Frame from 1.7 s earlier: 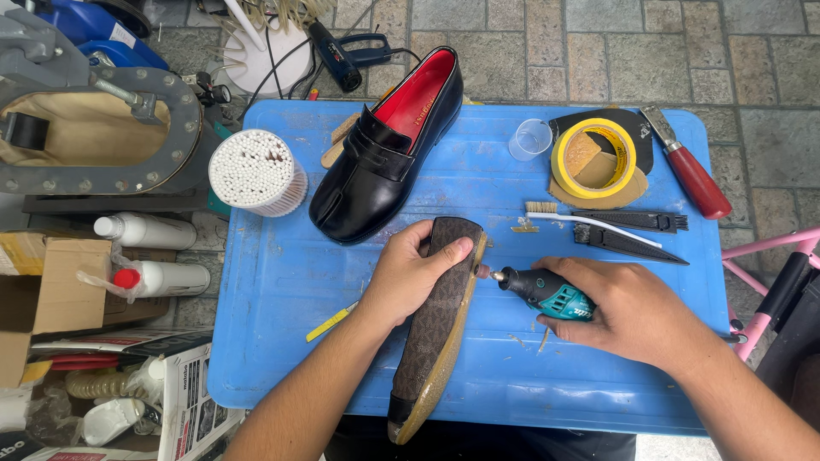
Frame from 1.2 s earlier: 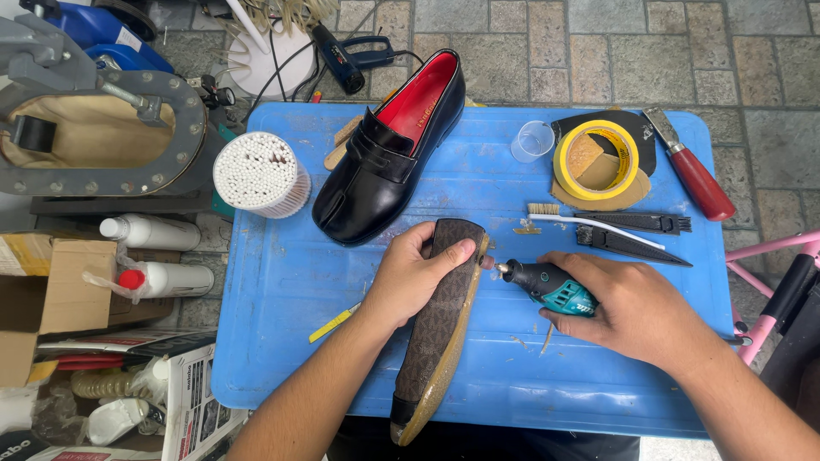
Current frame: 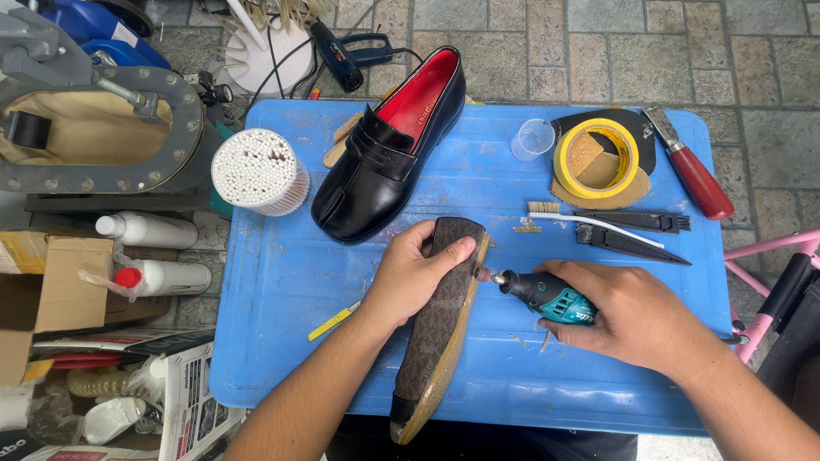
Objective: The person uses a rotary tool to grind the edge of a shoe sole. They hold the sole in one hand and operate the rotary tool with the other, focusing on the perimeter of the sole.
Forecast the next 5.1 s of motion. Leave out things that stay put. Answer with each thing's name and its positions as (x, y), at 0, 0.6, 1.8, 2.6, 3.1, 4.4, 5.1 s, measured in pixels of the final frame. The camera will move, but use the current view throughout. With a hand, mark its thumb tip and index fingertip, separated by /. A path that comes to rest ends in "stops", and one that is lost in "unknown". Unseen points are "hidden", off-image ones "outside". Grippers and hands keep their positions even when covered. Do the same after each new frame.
brown patterned flat shoe: (438, 327) (450, 324) stops
teal and black rotary tool: (566, 305) (577, 299) (570, 299) (587, 300) (581, 302) (584, 301) (576, 306)
right hand: (547, 333)/(539, 263) (552, 330)/(555, 261) (547, 329)/(543, 257) (563, 329)/(557, 259) (559, 331)/(552, 261) (562, 332)/(553, 262) (556, 333)/(545, 265)

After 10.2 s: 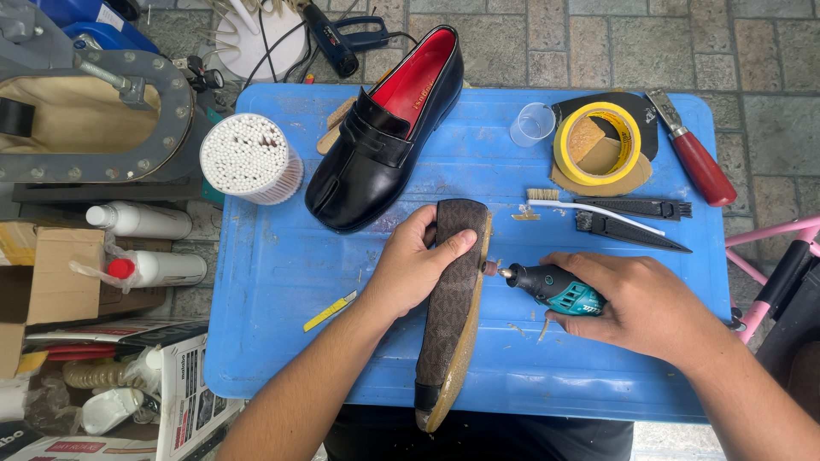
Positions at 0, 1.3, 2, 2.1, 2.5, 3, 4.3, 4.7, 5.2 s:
brown patterned flat shoe: (451, 312) (468, 299) stops
left hand: (472, 234)/(469, 221) (477, 246)/(457, 201) (470, 249)/(466, 204) stops
right hand: (552, 326)/(544, 255) (570, 326)/(557, 254) (557, 322)/(546, 249) (554, 321)/(546, 248) (555, 325)/(542, 255) (561, 318)/(547, 249) (557, 325)/(543, 253) (560, 325)/(544, 255) (555, 313)/(546, 247)

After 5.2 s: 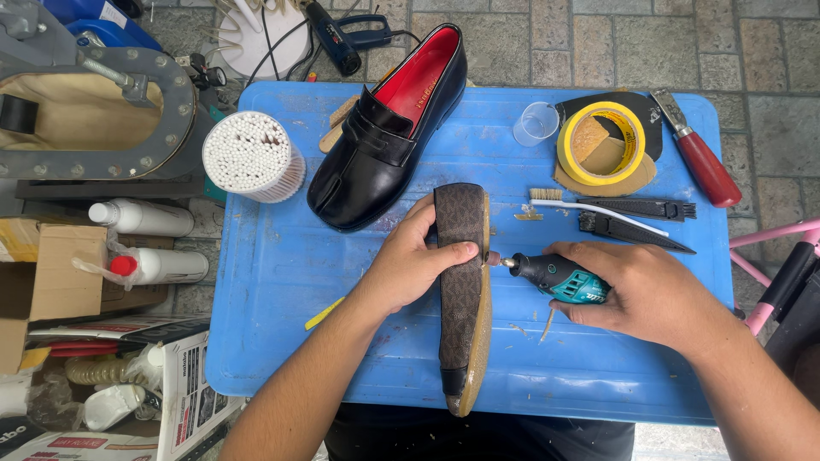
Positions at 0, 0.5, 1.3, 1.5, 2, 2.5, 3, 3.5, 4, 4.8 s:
teal and black rotary tool: (579, 284) (579, 296) stops
right hand: (556, 314)/(547, 247) (568, 328)/(547, 257) (559, 329)/(544, 258) (561, 330)/(545, 260) (564, 333)/(544, 263) (556, 331)/(544, 259) (557, 331)/(542, 262) (562, 334)/(542, 264) (560, 326)/(548, 257) (561, 334)/(546, 263)

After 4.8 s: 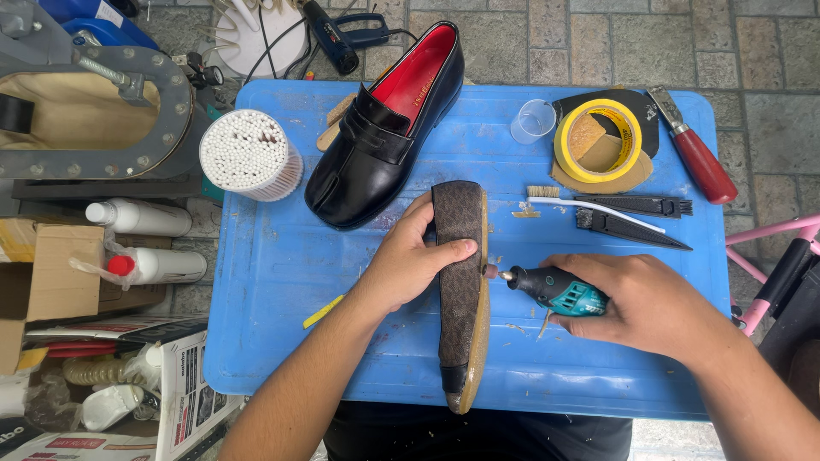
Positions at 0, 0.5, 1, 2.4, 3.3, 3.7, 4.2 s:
brown patterned flat shoe: (464, 296) (467, 287) (432, 229) (454, 228) stops
teal and black rotary tool: (578, 297) (590, 362) (564, 325) (550, 321) (546, 320) (546, 319) (570, 310)
left hand: (473, 243)/(469, 200) (472, 238)/(461, 218) (441, 224)/(446, 202) (455, 227)/(464, 212) stops
right hand: (560, 332)/(544, 261) (584, 360)/(549, 330) (565, 321)/(531, 277) (553, 313)/(510, 268) (546, 319)/(509, 267) (543, 319)/(509, 266) (570, 309)/(531, 256)

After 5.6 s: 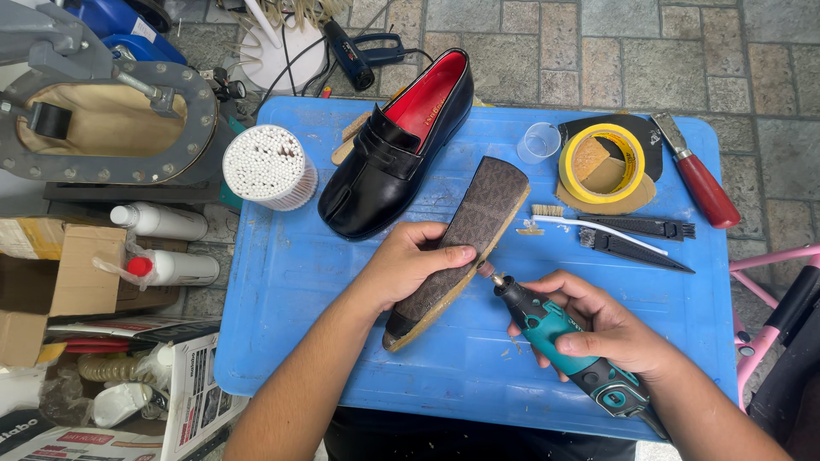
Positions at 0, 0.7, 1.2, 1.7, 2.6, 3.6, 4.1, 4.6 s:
teal and black rotary tool: (562, 342) (557, 340) (621, 329) (601, 298) (587, 291) stops
right hand: (558, 345)/(526, 289) (550, 339)/(519, 287) (603, 367)/(581, 289) (583, 330)/(563, 257) (568, 325)/(547, 252) (572, 326)/(542, 250) (581, 318)/(548, 244) (579, 322)/(542, 246)

